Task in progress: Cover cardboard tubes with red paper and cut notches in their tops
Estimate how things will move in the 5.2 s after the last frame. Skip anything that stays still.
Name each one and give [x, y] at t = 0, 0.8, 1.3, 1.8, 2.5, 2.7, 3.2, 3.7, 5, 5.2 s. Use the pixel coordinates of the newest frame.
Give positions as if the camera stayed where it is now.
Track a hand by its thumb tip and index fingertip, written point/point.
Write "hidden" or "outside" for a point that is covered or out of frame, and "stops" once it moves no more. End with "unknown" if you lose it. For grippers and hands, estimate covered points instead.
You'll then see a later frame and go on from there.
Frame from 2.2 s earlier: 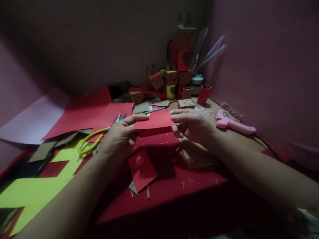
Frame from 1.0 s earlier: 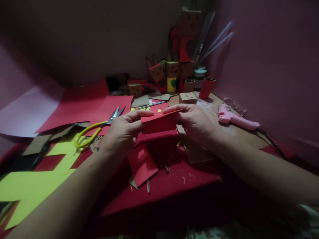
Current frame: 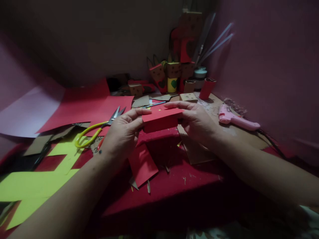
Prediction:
right hand: [169, 113]/[167, 107] [179, 112]/[170, 104] [169, 116]/[164, 112] [168, 121]/[162, 117] [176, 114]/[166, 107] [169, 115]/[167, 109] [168, 114]/[167, 112] [166, 113]/[166, 110] [166, 112]/[171, 112] [166, 114]/[175, 110]

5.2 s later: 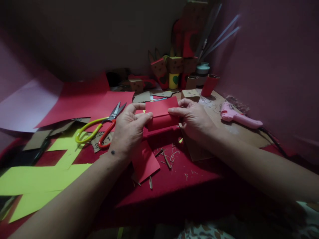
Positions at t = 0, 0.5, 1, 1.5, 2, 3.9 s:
cardboard tube wrapped in red paper: [162, 116] [161, 112] [162, 111] [160, 114] [161, 109] [174, 109]
scissors with yellow and red handles: [109, 121] [109, 121] [109, 121] [109, 121] [109, 121] [103, 148]
left hand: [156, 114]/[150, 108] [167, 112]/[151, 104] [162, 114]/[147, 100] [155, 113]/[145, 99] [150, 114]/[148, 97] [94, 167]/[109, 137]
right hand: [168, 110]/[178, 107] [167, 111]/[174, 97] [168, 111]/[171, 92] [168, 114]/[161, 97] [171, 120]/[161, 98] [184, 107]/[178, 95]

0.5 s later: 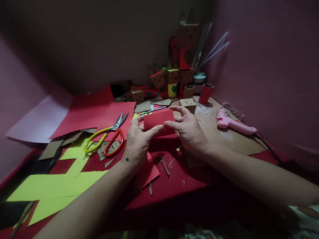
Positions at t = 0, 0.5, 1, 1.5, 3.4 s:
cardboard tube wrapped in red paper: [159, 123] [161, 122] [158, 125] [159, 121] [171, 121]
scissors with yellow and red handles: [113, 131] [113, 131] [113, 131] [113, 131] [109, 157]
left hand: [164, 123]/[150, 115] [160, 125]/[147, 112] [154, 125]/[145, 112] [149, 127]/[148, 110] [101, 175]/[114, 147]
right hand: [165, 123]/[171, 109] [165, 123]/[168, 105] [165, 127]/[159, 110] [168, 131]/[158, 111] [180, 119]/[174, 108]

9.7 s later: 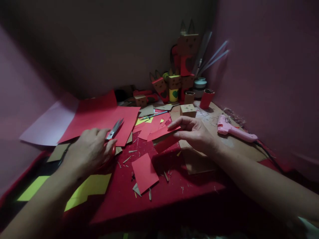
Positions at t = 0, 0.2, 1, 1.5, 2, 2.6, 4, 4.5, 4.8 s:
cardboard tube wrapped in red paper: [164, 138] [162, 140] [163, 140] [165, 147] [166, 142] [166, 139] [160, 141] [161, 142] [158, 142]
left hand: [119, 137]/[116, 137] [144, 140]/[146, 133] [147, 135]/[151, 137] [157, 149]/[165, 146] [157, 151]/[163, 150] [159, 149]/[167, 140] [154, 142]/[155, 127] [156, 141]/[163, 133] [153, 139]/[159, 138]
right hand: [172, 136]/[171, 129] [170, 137]/[169, 130] [171, 140]/[164, 122] [171, 144]/[160, 124] [173, 136]/[165, 127] [169, 141]/[162, 125] [169, 145]/[163, 119] [168, 144]/[165, 119] [173, 133]/[170, 118]

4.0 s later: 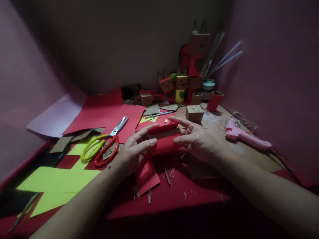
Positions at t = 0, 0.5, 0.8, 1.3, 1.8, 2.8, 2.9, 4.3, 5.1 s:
pink hot glue gun: [243, 135] [243, 135] [243, 135] [236, 130] [240, 136] [179, 167] [181, 167] [180, 167] [189, 163]
left hand: [159, 140]/[160, 125] [160, 140]/[168, 132] [157, 137]/[163, 136] [154, 135]/[155, 133] [152, 135]/[153, 133] [152, 144]/[156, 132] stops
right hand: [174, 144]/[169, 117] [173, 144]/[170, 119] [179, 132]/[176, 117] [242, 137]/[239, 123] [233, 145]/[215, 125] [184, 176]/[169, 167] [185, 175]/[170, 169] [182, 175]/[164, 158] [192, 171]/[172, 152]

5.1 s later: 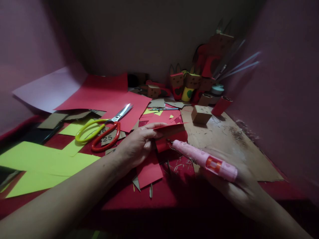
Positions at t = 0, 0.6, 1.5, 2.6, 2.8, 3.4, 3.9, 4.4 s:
cardboard tube wrapped in red paper: [171, 137] [171, 137] [170, 138] [171, 138] [171, 139] [169, 137] [171, 140] [174, 146]
pink hot glue gun: [206, 160] [203, 161] [219, 157] [227, 156] [232, 157] [242, 139] [258, 147] [258, 147]
left hand: [163, 136]/[168, 125] [163, 136]/[169, 126] [164, 136]/[170, 126] [164, 136]/[171, 126] [164, 136]/[170, 126] [161, 135]/[168, 123] [163, 136]/[170, 127] [165, 139]/[173, 132]
right hand: [204, 169]/[184, 147] [201, 170]/[182, 148] [214, 167]/[198, 143] [222, 164]/[206, 143] [226, 166]/[210, 141] [248, 147]/[243, 137] [189, 134]/[189, 129] [185, 136]/[182, 137]

